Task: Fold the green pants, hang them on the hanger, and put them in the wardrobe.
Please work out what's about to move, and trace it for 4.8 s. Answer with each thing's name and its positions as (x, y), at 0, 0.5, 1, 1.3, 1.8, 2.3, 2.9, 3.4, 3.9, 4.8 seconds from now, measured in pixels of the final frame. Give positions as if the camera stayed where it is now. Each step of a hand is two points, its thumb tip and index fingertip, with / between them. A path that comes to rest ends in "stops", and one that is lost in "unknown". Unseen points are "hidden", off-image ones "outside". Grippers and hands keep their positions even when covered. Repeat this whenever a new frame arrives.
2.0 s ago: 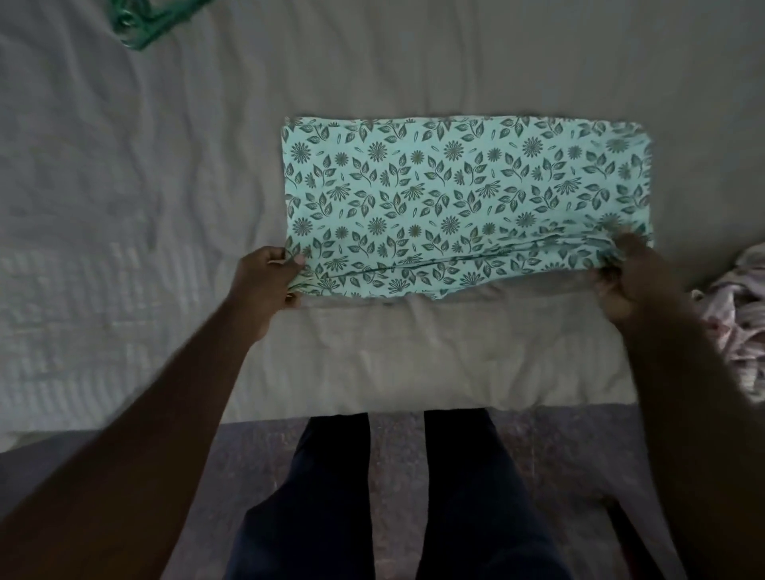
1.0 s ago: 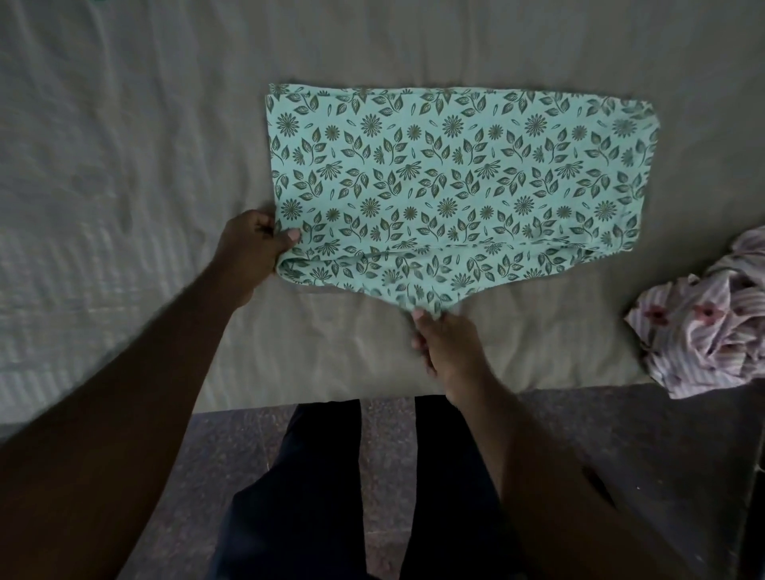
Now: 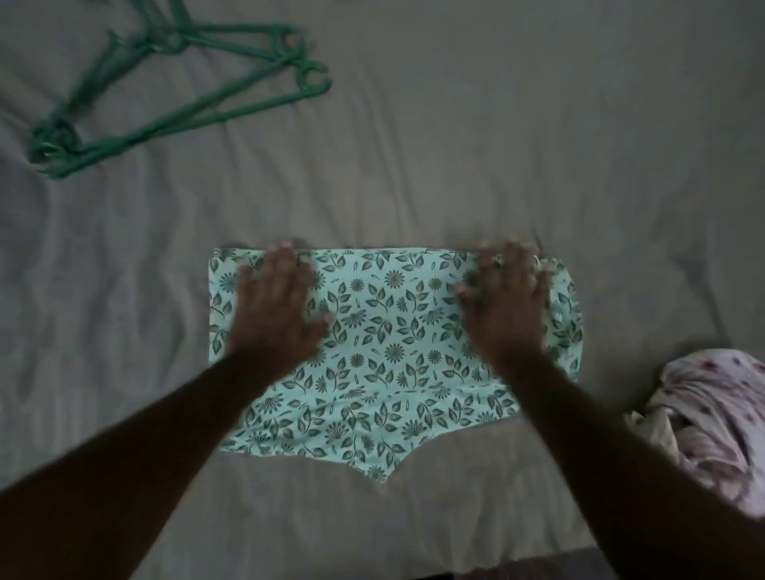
green leaf-print pants: (394, 349) (394, 348) (394, 344) (382, 332) (387, 328) (396, 347) (394, 349) (403, 346) (407, 357) (477, 344)
green plastic hanger: (179, 93) (179, 93) (179, 93) (161, 83) (144, 104) (116, 275) (187, 356) (194, 352) (321, 365) (374, 358)
left hand: (329, 309)/(304, 259) (248, 344)/(226, 298) (172, 267)/(147, 224) (160, 238)/(127, 154) (153, 256)/(156, 218) (182, 378)/(186, 339) (161, 412)/(153, 399) (181, 411)/(182, 398) (306, 408)/(305, 403) (354, 407)/(352, 406)
right hand: (464, 280)/(491, 244) (483, 324)/(502, 291) (212, 306)/(238, 324) (216, 302)/(246, 319) (219, 299)/(248, 316) (224, 299)/(235, 323) (255, 352)/(256, 362) (228, 341)/(240, 323) (393, 338)/(380, 317) (520, 324)/(543, 292)

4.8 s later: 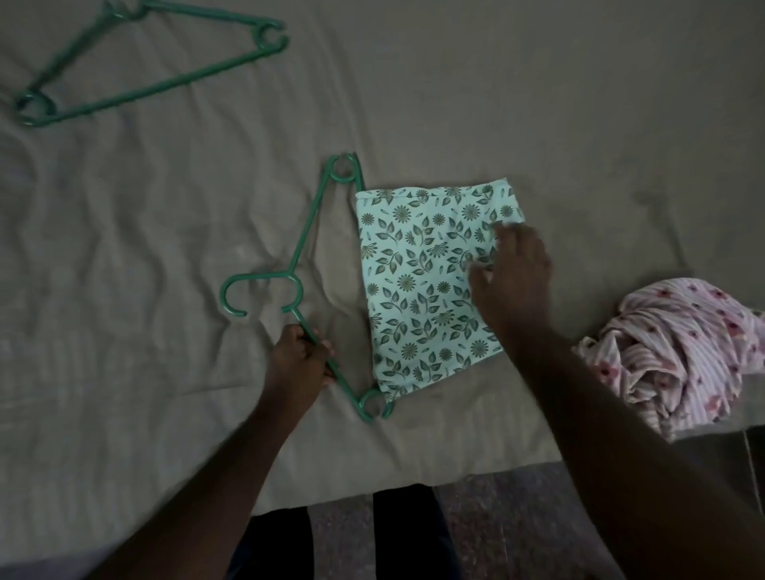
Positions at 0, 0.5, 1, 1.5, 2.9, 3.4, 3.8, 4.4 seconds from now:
green leaf-print pants: (436, 281) (450, 278) (455, 189) hidden hidden hidden hidden hidden
green plastic hanger: (332, 291) (323, 296) (528, 42) hidden hidden hidden hidden hidden
left hand: (323, 343)/(319, 340) (315, 351)/(315, 346) (328, 131)/(356, 73) unknown
right hand: (473, 259)/(496, 228) (354, 288)/(369, 240) (506, 94)/(589, 71) unknown

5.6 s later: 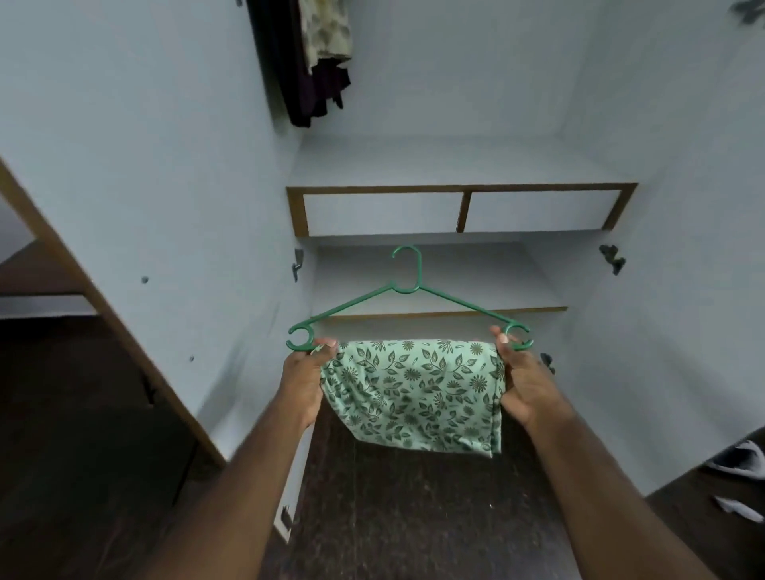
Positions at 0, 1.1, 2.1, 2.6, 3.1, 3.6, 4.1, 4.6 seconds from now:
green leaf-print pants: (418, 395) outside outside outside outside outside outside outside
green plastic hanger: (409, 311) outside outside outside outside outside stops
left hand: (341, 350)/(338, 344) outside outside outside outside outside outside outside
right hand: (493, 336)/(487, 333) outside outside outside outside outside outside outside

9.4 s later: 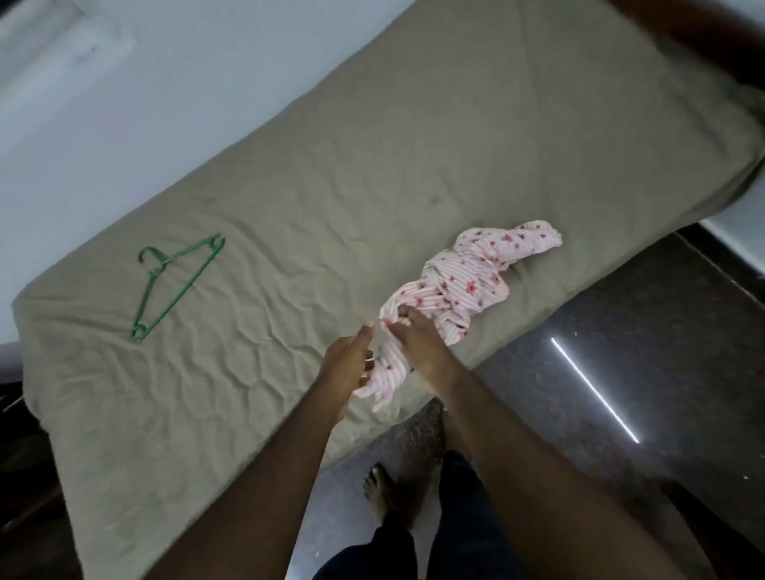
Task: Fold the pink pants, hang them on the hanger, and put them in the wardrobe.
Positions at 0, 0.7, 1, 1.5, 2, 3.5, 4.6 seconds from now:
pink striped floral pants: (452, 293) (239, 273) (191, 295) (175, 297) (159, 322) (187, 296) hidden
left hand: (371, 322)/(378, 347) outside (1, 229)/outside (43, 217)/(81, 230) outside/(44, 183) outside unknown
right hand: (389, 321)/(387, 317) (303, 298)/(330, 284) (230, 242)/(233, 253) (101, 245)/(120, 237) (103, 279)/(114, 285) (280, 159)/(281, 149) unknown

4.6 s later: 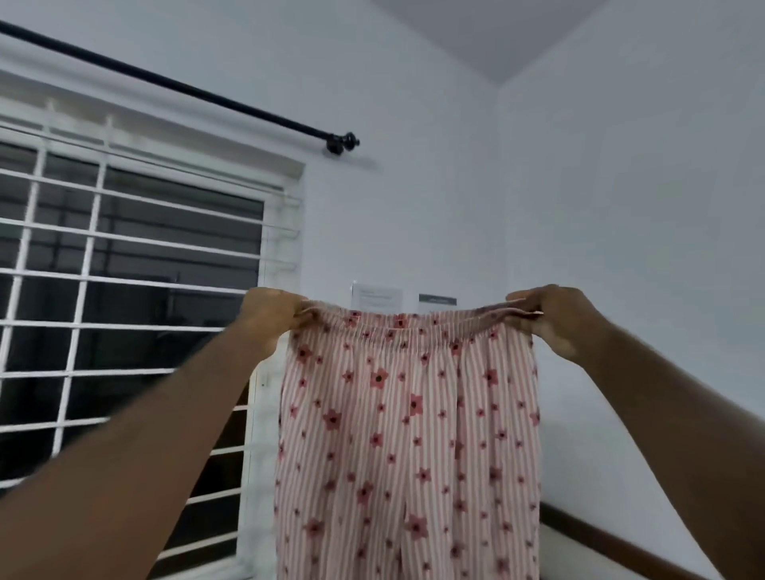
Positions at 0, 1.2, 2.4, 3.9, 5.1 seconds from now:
pink striped floral pants: (409, 448) (393, 478) outside outside (420, 566)
left hand: (309, 312)/(307, 313) (391, 361)/(392, 365) outside outside (370, 421)/(368, 418)
right hand: (513, 312)/(512, 303) (403, 361)/(419, 364) outside outside (469, 418)/(465, 432)

